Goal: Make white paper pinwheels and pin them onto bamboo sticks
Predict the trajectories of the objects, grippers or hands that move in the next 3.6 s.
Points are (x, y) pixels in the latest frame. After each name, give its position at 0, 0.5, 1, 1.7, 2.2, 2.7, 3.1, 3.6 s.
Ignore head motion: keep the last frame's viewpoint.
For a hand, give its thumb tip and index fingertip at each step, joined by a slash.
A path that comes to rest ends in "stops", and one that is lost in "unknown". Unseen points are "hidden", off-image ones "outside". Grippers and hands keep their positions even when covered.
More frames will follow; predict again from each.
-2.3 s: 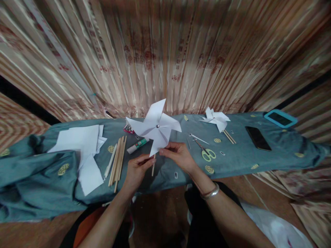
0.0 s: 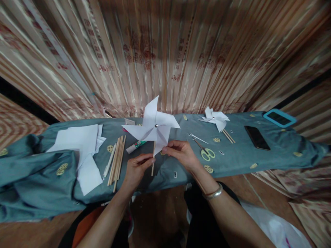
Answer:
white paper pinwheel on a bamboo stick: (156, 127) (156, 126) (160, 128) stops
right hand: (161, 150)/(164, 151) (164, 148)/(166, 150) (155, 155)/(157, 157) (181, 133)/(180, 134) (174, 138)/(174, 140) (173, 141)/(174, 139) (167, 145)/(168, 144) (160, 147)/(163, 151)

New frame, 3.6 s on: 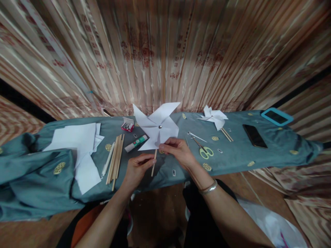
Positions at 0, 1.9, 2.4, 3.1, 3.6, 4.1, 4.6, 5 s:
white paper pinwheel on a bamboo stick: (160, 128) (211, 116) stops
square white paper sheet: (74, 137) (74, 137) (74, 137) (74, 137) (74, 141) (78, 142) (166, 113) (177, 146)
left hand: (157, 160)/(156, 157) (162, 162)/(163, 160) (164, 171)/(164, 181) (177, 192)/(181, 189) (178, 194)/(184, 192) (177, 195)/(182, 190) (158, 172)/(162, 161) (154, 168)/(153, 153)
right hand: (159, 146)/(162, 149) (215, 125)/(218, 124) (150, 176)/(153, 181) (83, 158)/(86, 155) (89, 154)/(93, 157) (91, 148)/(98, 148) (188, 104)/(189, 106) (174, 164)/(171, 166)

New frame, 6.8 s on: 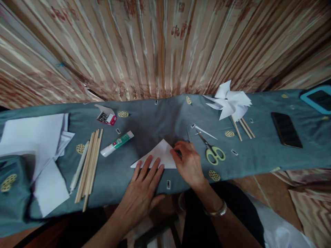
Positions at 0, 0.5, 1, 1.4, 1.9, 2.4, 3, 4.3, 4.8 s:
square white paper sheet: (161, 155) (161, 155) (161, 156) (162, 157) (167, 160) (167, 162) (166, 163) (161, 167) (167, 175)
left hand: (167, 195)/(164, 167) (166, 194)/(164, 167) (166, 196)/(164, 168) (165, 195)/(164, 167) (163, 190)/(164, 167) (161, 188)/(165, 168) (163, 190)/(164, 168) (147, 185)/(136, 167) (154, 194)/(169, 184)
right hand: (173, 150)/(173, 152) (172, 150)/(173, 152) (172, 150)/(173, 151) (167, 163)/(170, 147) (185, 166)/(188, 149) (196, 168)/(193, 151) (186, 173)/(177, 163) (183, 168)/(181, 155) (173, 195)/(164, 187)

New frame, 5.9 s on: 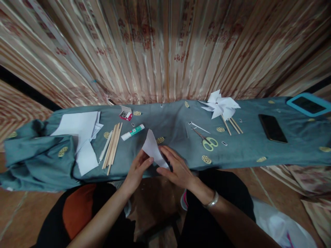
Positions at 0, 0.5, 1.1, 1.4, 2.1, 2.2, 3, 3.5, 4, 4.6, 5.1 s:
square white paper sheet: (153, 149) (151, 156) (155, 129) (140, 141) (137, 132) (138, 130) (158, 127) (158, 127) (159, 127) (163, 129) (168, 130)
green-handled scissors: (206, 141) (206, 141) (206, 141) (206, 141) (198, 153) (194, 154) (188, 159) (188, 159) (188, 159) (190, 159) (193, 158)
left hand: (154, 157)/(153, 145) (151, 159)/(150, 156) (155, 155)/(155, 146) (158, 151)/(154, 148) (158, 140)/(152, 138) (160, 138)/(153, 136) (175, 139)/(169, 135) (175, 139)/(170, 135) (176, 139)/(172, 135) (181, 141)/(175, 138) (185, 143)/(180, 139)
right hand: (157, 170)/(158, 148) (168, 150)/(166, 140) (169, 145)/(169, 144) (172, 145)/(170, 144) (201, 158)/(199, 150) (196, 159)/(193, 150) (188, 164)/(178, 158) (187, 165)/(178, 159) (186, 165)/(179, 158) (186, 165)/(180, 158) (188, 163)/(183, 157)

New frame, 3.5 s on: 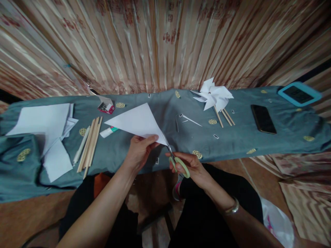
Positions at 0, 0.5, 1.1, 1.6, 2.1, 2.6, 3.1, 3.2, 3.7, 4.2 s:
square white paper sheet: (140, 123) (141, 123) (147, 124) (153, 125) (156, 125) (129, 121) (128, 133) (132, 137) (142, 151) (149, 149)
green-handled scissors: (174, 159) (175, 159) (177, 158) (180, 158) (182, 155) (176, 154) (200, 131) (202, 132) (195, 133) (200, 134)
left hand: (161, 136)/(156, 132) (162, 135)/(157, 131) (167, 138)/(162, 134) (172, 140)/(167, 135) (174, 138)/(169, 133) (154, 133)/(147, 129) (150, 148)/(143, 144) (151, 154)/(146, 148) (155, 175)/(154, 166) (149, 170)/(148, 156)
right hand: (174, 166)/(165, 157) (173, 166)/(167, 157) (173, 165)/(168, 156) (175, 162)/(170, 155) (179, 157)/(175, 156) (174, 157)/(179, 157) (201, 136)/(204, 132) (202, 136)/(206, 131) (187, 133)/(186, 131) (156, 140)/(157, 133)

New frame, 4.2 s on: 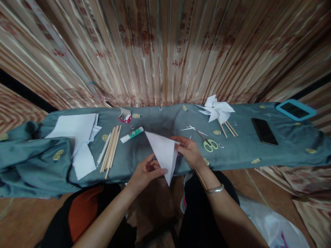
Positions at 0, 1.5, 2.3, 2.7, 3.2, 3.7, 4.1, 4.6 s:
square white paper sheet: (164, 153) (161, 148) (156, 160) (156, 157) (154, 152) stops
left hand: (166, 170)/(163, 159) (157, 156)/(137, 138) (144, 171)/(150, 170) (147, 165)/(149, 164) (155, 172)/(163, 161) (159, 178)/(162, 160) stops
right hand: (171, 145)/(170, 140) (171, 156)/(161, 150) (167, 172)/(160, 168) (166, 161)/(166, 164) (166, 154)/(168, 157) (166, 152)/(168, 156) stops

